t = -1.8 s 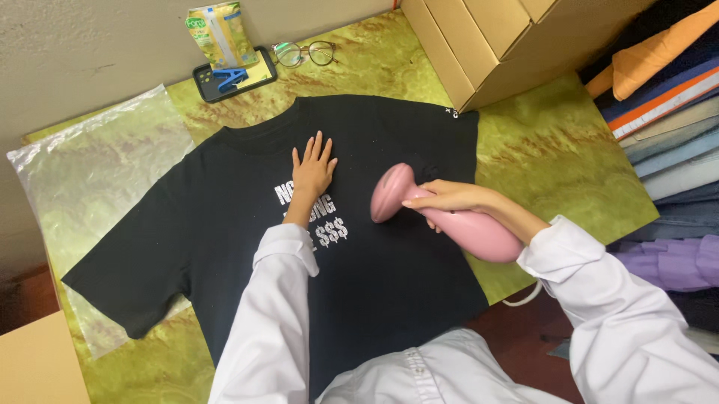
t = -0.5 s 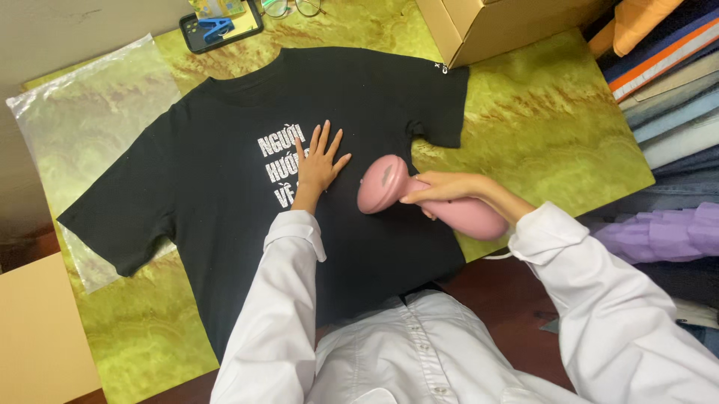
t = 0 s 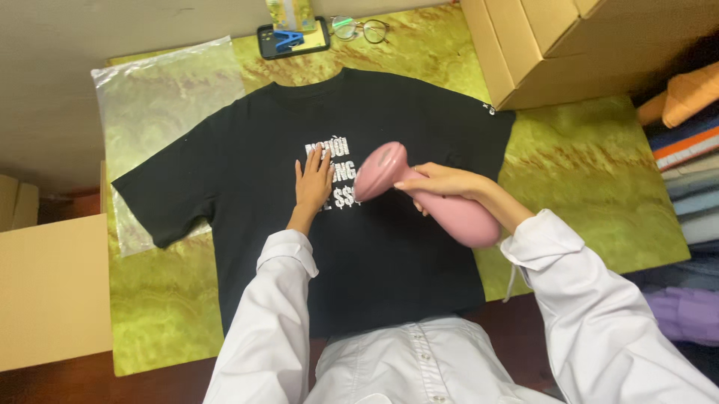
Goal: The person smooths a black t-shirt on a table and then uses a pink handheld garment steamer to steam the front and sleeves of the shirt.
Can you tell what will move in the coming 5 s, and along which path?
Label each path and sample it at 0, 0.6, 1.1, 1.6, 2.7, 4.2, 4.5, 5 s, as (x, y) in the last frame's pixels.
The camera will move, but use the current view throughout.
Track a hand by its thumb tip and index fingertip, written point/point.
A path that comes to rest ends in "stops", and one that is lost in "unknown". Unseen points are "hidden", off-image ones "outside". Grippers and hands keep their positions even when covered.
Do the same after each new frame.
pink handheld garment steamer: (427, 195) (373, 158) (419, 214) (428, 237) (448, 251) (530, 266) (493, 260) (563, 298)
left hand: (332, 167)/(330, 150) (314, 135)/(313, 119) (325, 146)/(320, 129) (335, 180)/(330, 161) (340, 205)/(332, 185) (402, 207)/(396, 186) (417, 210)/(421, 192) (427, 221)/(420, 195)
right hand: (396, 186)/(407, 193) (343, 143)/(351, 152) (386, 203)/(398, 211) (397, 238)/(412, 242) (416, 251)/(428, 253) (491, 258)/(500, 266) (463, 256)/(472, 261) (528, 290)/(546, 296)

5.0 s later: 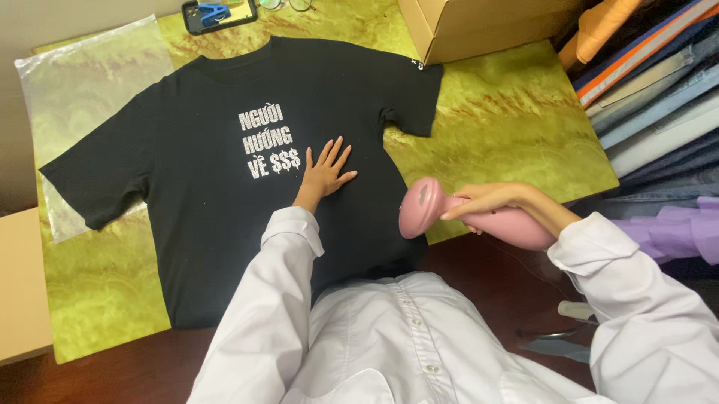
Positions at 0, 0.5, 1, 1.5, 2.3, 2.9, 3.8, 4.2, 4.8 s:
pink handheld garment steamer: (474, 214) (433, 200) (473, 224) (423, 223) (410, 244) (455, 207) (465, 190) stops
left hand: (357, 171)/(351, 148) (360, 174)/(360, 156) (359, 178)/(357, 158) (339, 192)/(335, 173) (365, 241)/(345, 211) (371, 231)/(356, 201) (375, 218)/(365, 192) (374, 218)/(365, 193) (367, 213)/(365, 192)
right hand: (438, 209)/(456, 213) (397, 197)/(417, 205) (434, 219)/(456, 225) (397, 218)/(417, 228) (378, 230)/(386, 234) (428, 208)/(451, 195) (408, 218)/(420, 212) (399, 238)/(408, 228) (421, 217)/(411, 226)

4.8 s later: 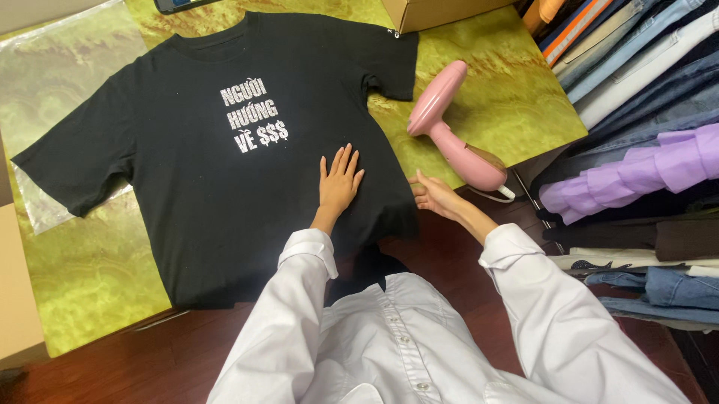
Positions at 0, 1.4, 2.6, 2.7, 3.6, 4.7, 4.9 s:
left hand: (363, 171)/(358, 153) (368, 174)/(357, 152) (385, 184)/(380, 160) (383, 182)/(379, 159) (249, 193)/(232, 177) (219, 214)/(200, 202) (218, 214)/(199, 203)
right hand: (415, 169)/(405, 182) (412, 177)/(410, 190) (386, 168)/(384, 146) (380, 171)/(378, 147) (388, 147)/(379, 130) (345, 159)/(358, 134) (345, 150)/(360, 127)

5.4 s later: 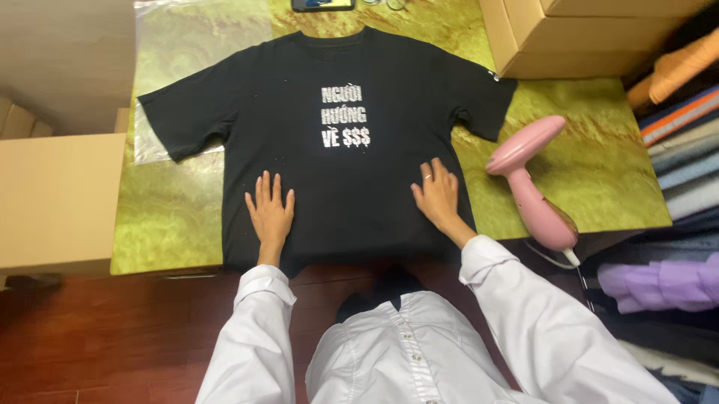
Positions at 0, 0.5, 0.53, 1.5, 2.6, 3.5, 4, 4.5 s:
pink handheld garment steamer: (530, 187) (533, 183) (536, 184) (455, 152) (488, 191) (527, 229) (469, 225) (513, 249)
left hand: (291, 191)/(279, 176) (304, 194)/(295, 181) (312, 196)/(304, 182) (377, 131)/(381, 118) (403, 151)/(401, 131) (409, 183)/(406, 162) (377, 202)/(372, 185) (374, 207)/(369, 189)
right hand: (414, 186)/(424, 164) (519, 204)/(531, 189) (520, 204)/(534, 184) (448, 158)/(444, 131) (481, 195)/(476, 171) (522, 241)/(508, 211) (462, 242)/(446, 208) (504, 267)/(490, 231)

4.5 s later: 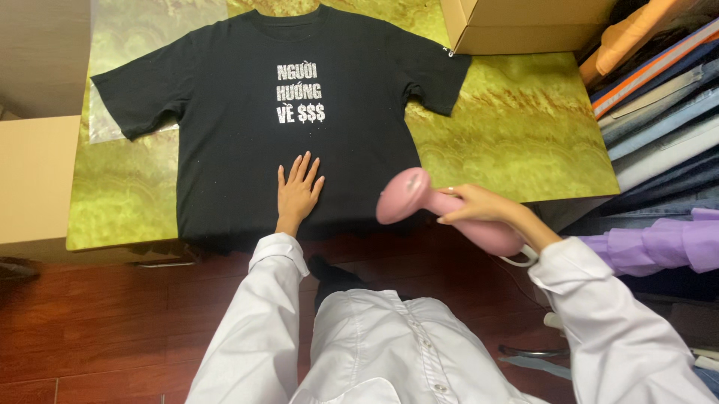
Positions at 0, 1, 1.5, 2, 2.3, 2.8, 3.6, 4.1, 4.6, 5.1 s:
pink handheld garment steamer: (452, 211) (378, 193) (298, 143) (289, 144) (248, 107) (240, 71) (237, 38) (231, 20) (232, 20) (220, 21)
left hand: (323, 177)/(319, 160) (286, 168)/(287, 150) (256, 135)/(254, 118) (239, 127)/(238, 112) (226, 113)/(219, 96) (212, 88)/(209, 82) (215, 69)/(211, 61) (207, 45)/(202, 31) (202, 42)/(196, 29) (194, 40)/(187, 28)
right hand: (438, 226)/(429, 194) (362, 206)/(362, 177) (277, 147)/(291, 121) (267, 146)/(285, 123) (215, 95)/(244, 81) (206, 54)/(234, 48) (208, 23)/(232, 12) (208, 5)/outside (206, 2)/outside (195, 3)/outside

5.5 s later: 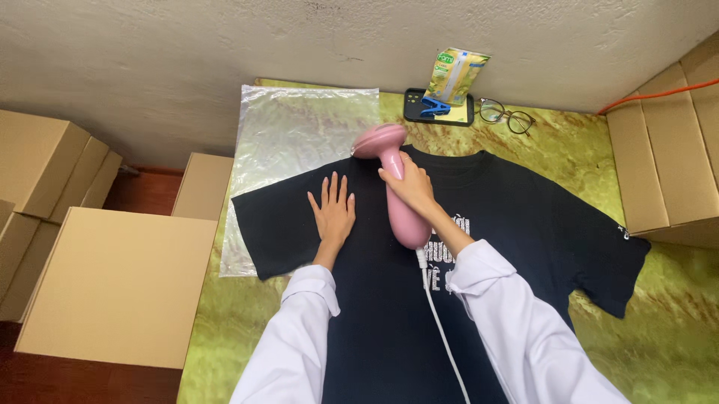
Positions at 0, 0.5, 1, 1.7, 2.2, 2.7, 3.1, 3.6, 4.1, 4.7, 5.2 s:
pink handheld garment steamer: (398, 185) (391, 208) (387, 191) (400, 184) (402, 203) (383, 191) (409, 230) (381, 202) (412, 246) (399, 219) (436, 269)
left hand: (352, 195)/(345, 176) (333, 184)/(330, 167) (332, 184)/(329, 167) (331, 184)/(328, 167) (332, 184)/(329, 167) (332, 184)/(329, 167) (333, 184)/(329, 168) (332, 184)/(329, 167) (334, 184)/(330, 167) (336, 188)/(334, 169) (348, 200)/(348, 182)
right hand: (379, 169)/(397, 152) (370, 195)/(386, 174) (366, 176)/(382, 158) (384, 167)/(402, 151) (385, 185)/(402, 166) (365, 180)/(382, 160) (383, 215)/(399, 193) (366, 187)/(382, 169) (387, 234)/(402, 211) (375, 204)/(390, 185) (411, 268)/(418, 238)

